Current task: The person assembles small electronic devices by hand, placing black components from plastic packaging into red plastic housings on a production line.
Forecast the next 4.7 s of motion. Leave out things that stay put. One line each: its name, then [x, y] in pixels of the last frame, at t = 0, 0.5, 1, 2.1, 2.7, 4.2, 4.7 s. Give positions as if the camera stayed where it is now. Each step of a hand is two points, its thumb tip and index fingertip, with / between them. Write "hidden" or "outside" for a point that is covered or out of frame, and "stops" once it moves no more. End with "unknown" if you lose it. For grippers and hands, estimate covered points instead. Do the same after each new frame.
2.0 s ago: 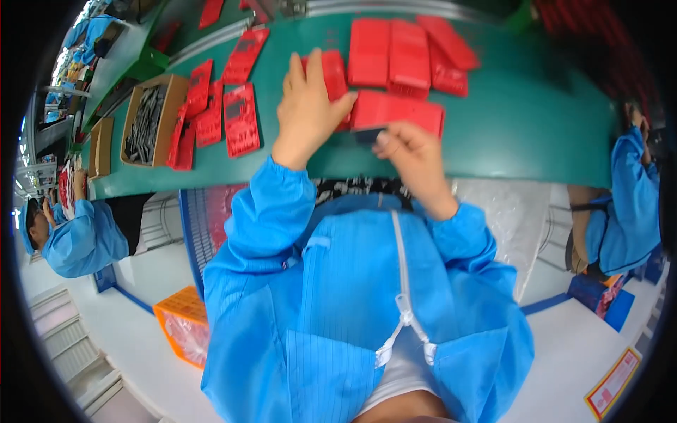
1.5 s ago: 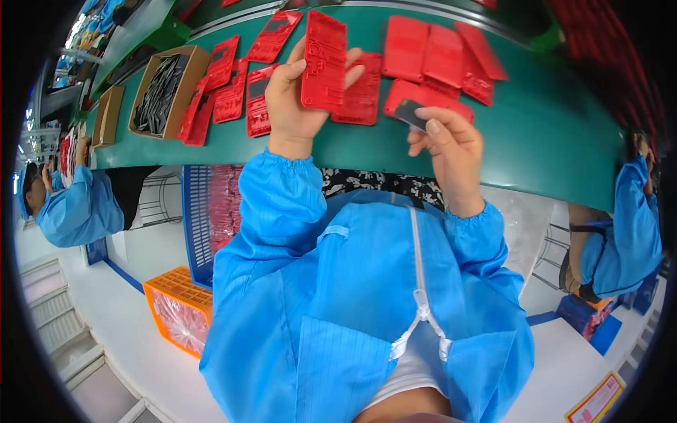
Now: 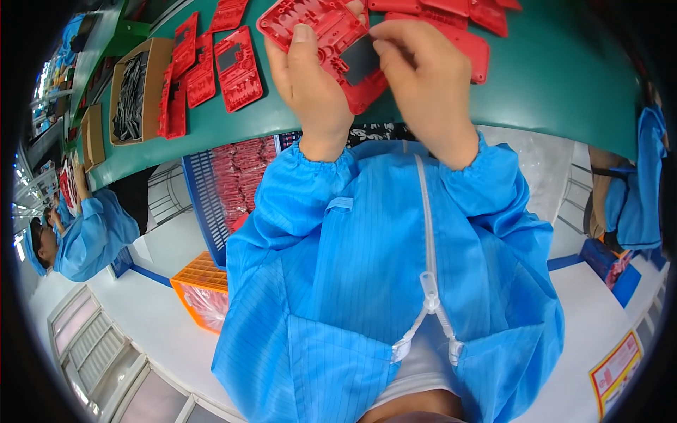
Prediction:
red plastic front housing: [326, 48] [329, 61] [385, 99] outside outside hidden hidden
red plastic front housing: [342, 25] [342, 25] [342, 25] [342, 25] [342, 25] [344, 17] [367, 55]
small black rectangular panel: hidden hidden hidden hidden hidden [410, 95] outside
left hand: [297, 30]/outside [286, 44]/[293, 12] [373, 109]/[365, 95] [192, 79]/[186, 66] [140, 87]/[138, 86] [355, 41]/outside [378, 84]/[351, 18]
right hand: [381, 51]/[377, 37] [378, 68]/[379, 46] [401, 110]/[385, 89] outside outside [423, 107]/[402, 72] [408, 11]/outside

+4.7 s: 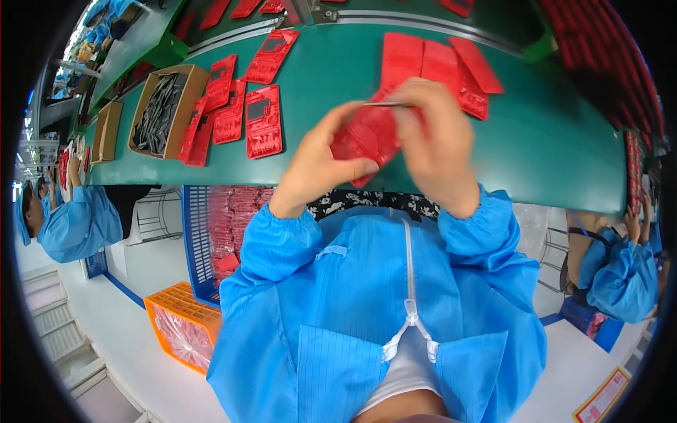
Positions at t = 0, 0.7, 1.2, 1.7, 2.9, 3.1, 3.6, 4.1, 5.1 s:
red plastic front housing: [367, 140] [328, 140] [321, 146] [318, 137] [315, 143] [313, 144] [307, 147] [345, 157] [367, 43]
small black rectangular panel: [386, 104] [324, 101] [332, 103] [340, 142] [332, 147] [331, 150] [328, 155] [342, 104] [367, 23]
red plastic back cover: [425, 135] [425, 135] [425, 135] [425, 135] [425, 135] [425, 135] [425, 135] [425, 135] [416, 148]
left hand: [372, 164]/[359, 106] [328, 140]/[333, 111] [288, 132]/[324, 107] [275, 117]/[313, 98] [265, 127]/[301, 105] [264, 130]/[300, 108] [262, 137]/[288, 106] [336, 163]/[335, 154] [366, 28]/[370, 25]
right hand: [401, 114]/[399, 100] [343, 121]/[339, 111] [346, 112]/[347, 112] [355, 132]/[354, 130] [339, 130]/[346, 133] [339, 134]/[347, 134] [342, 156]/[344, 139] [363, 165]/[354, 149] [444, 172]/[437, 128]

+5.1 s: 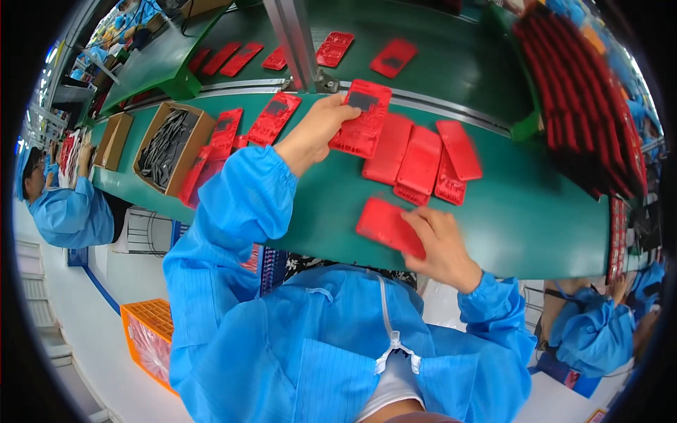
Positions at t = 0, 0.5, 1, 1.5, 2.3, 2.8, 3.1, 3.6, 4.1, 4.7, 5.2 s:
red plastic front housing: [362, 118] [433, 65] [389, 51] [422, 54] [455, 76] [455, 76] [455, 76] [455, 76] hidden hidden hidden
small black rectangular panel: [363, 102] [435, 54] [393, 37] [425, 41] [463, 70] hidden hidden hidden hidden hidden hidden
red plastic back cover: [390, 227] [481, 78] [456, 59] [494, 79] [505, 82] [487, 90] [487, 90] [487, 90] hidden hidden hidden
small black rectangular panel: hidden hidden hidden hidden hidden hidden hidden hidden [311, 148] [441, 181] [424, 165]
red plastic housing shell: hidden hidden hidden [428, 78] [428, 66] [400, 66] [400, 66] [400, 66] hidden hidden hidden
left hand: [361, 107]/[366, 103] [435, 56]/[435, 57] [388, 40]/[389, 41] [423, 43]/[423, 43] [411, 70]/[428, 65] [191, 124]/[189, 116] [183, 151]/[176, 139] [171, 148]/[168, 142] [297, 147]/[303, 143] [332, 160]/[323, 140] [386, 165]/[382, 122]
right hand: [414, 249]/[412, 211] [487, 77]/[483, 79] [439, 69]/[453, 63] [497, 78]/[502, 71] [496, 97]/[500, 91] [497, 155]/[496, 148] [487, 161]/[486, 154] [489, 161]/[489, 154] [416, 183]/[415, 172] [445, 187]/[446, 184] [433, 169]/[434, 167]

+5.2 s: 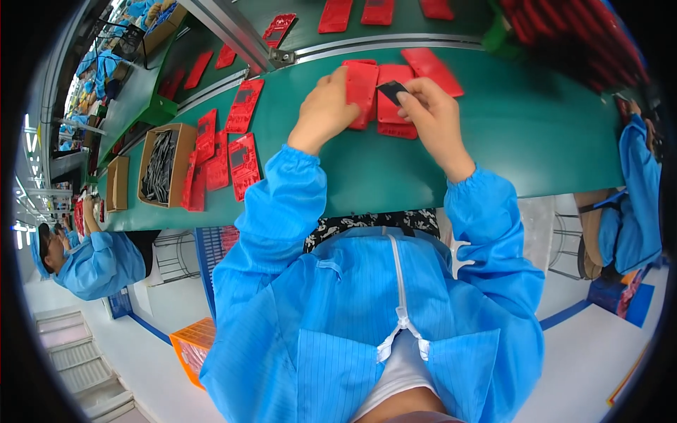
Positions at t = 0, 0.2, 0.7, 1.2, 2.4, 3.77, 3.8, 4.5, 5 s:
small black rectangular panel: [394, 93] [387, 67] [386, 74] [381, 76] [349, 83] [336, 116] [336, 116] [315, 109] [348, 145]
red plastic back cover: [360, 92] [363, 88] [367, 81] [352, 76] [367, 81] stops
red plastic front housing: hidden hidden hidden [363, 91] [367, 141] [310, 112] [309, 112] [291, 105] [323, 144]
red plastic back cover: [396, 90] [396, 90] [403, 109] [405, 99] stops
left hand: [361, 109]/[345, 70] [371, 111]/[342, 70] [372, 119]/[361, 79] [340, 87]/[330, 63] [361, 106]/[376, 105] [275, 93]/[321, 78] [275, 92]/[321, 78] [261, 100]/[304, 76] [317, 138]/[295, 109]
right hand: [404, 95]/[405, 93] [395, 69]/[394, 68] [393, 75]/[392, 74] [389, 77]/[389, 74] [369, 79]/[363, 67] [344, 104]/[337, 93] [343, 105]/[337, 94] [333, 122]/[327, 98] [362, 141]/[361, 132]

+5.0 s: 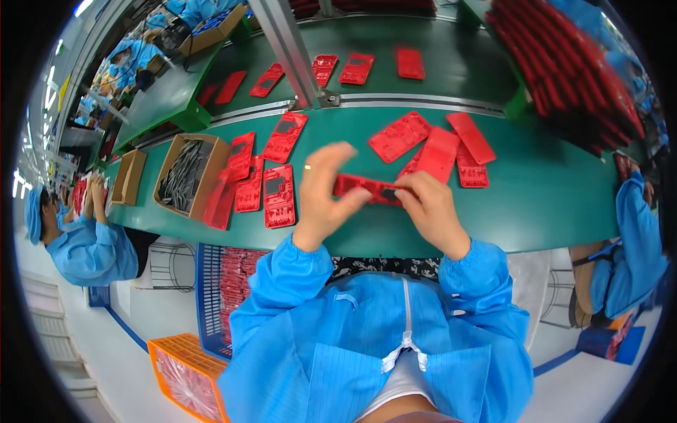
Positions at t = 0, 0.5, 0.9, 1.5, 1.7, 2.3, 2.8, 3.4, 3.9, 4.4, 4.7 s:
small black rectangular panel: [390, 195] [382, 182] [377, 173] [433, 55] [417, 57] hidden hidden hidden hidden hidden hidden
red plastic back cover: [400, 136] [400, 136] [400, 136] [400, 136] [400, 136] [400, 136] [400, 136] [400, 136] [408, 137] [429, 160] [429, 160]
red plastic front housing: [369, 190] [382, 201] [376, 186] [436, 65] [421, 66] [442, 52] [434, 61] [424, 61] hidden hidden hidden
red plastic back cover: [437, 155] [437, 155] [437, 155] [437, 155] [437, 155] [437, 155] [437, 155] [437, 155] [431, 165] [468, 172] [468, 172]
red plastic back cover: [471, 137] [471, 137] [460, 135] [484, 78] [474, 69] [474, 69] [474, 69] [468, 62] [454, 69] [454, 69] hidden
red plastic front housing: [472, 169] [472, 169] [472, 169] [472, 169] [472, 169] [417, 49] [501, 74] [499, 81] [499, 81] [499, 81] hidden
left hand: [366, 185]/[350, 155] [376, 203]/[373, 197] [365, 177]/[364, 178] [429, 64]/[430, 62] [419, 63]/[417, 60] [414, 46]/[412, 42] [434, 74]/[433, 64] [419, 87]/[424, 70] [396, 168]/[404, 137] [356, 201]/[352, 184] [311, 248]/[308, 239]
right hand: [401, 192]/[401, 184] [394, 202]/[393, 196] [446, 155]/[453, 129] [489, 83]/[497, 73] [469, 141]/[482, 113] [433, 63]/[447, 56] [499, 80]/[506, 77] [466, 80]/[467, 73] [433, 176]/[433, 150] [412, 194]/[402, 184] [331, 197]/[320, 186]

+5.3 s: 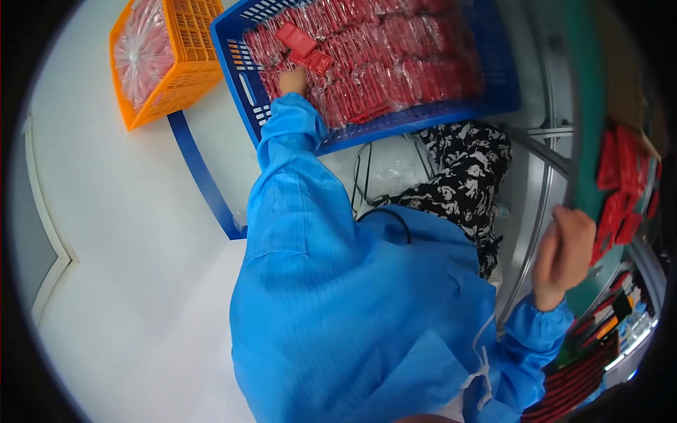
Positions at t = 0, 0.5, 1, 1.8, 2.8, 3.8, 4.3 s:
unwrapped red housing shells: [303, 47] [314, 41] [425, 1] outside outside outside hidden
bunch of plastic-wrapped red housings: hidden hidden outside outside outside [448, 27] [479, 100]
left hand: [314, 68]/[302, 74] [315, 42]/[308, 61] [412, 17]/[416, 14] outside outside [431, 24]/[440, 22] [436, 58]/[476, 59]
right hand: [553, 227]/[557, 209] [579, 255]/[583, 235] [575, 257]/[580, 243] [547, 323]/[555, 312] [554, 304]/[560, 283] [563, 239]/[569, 233] [552, 210]/[581, 193]

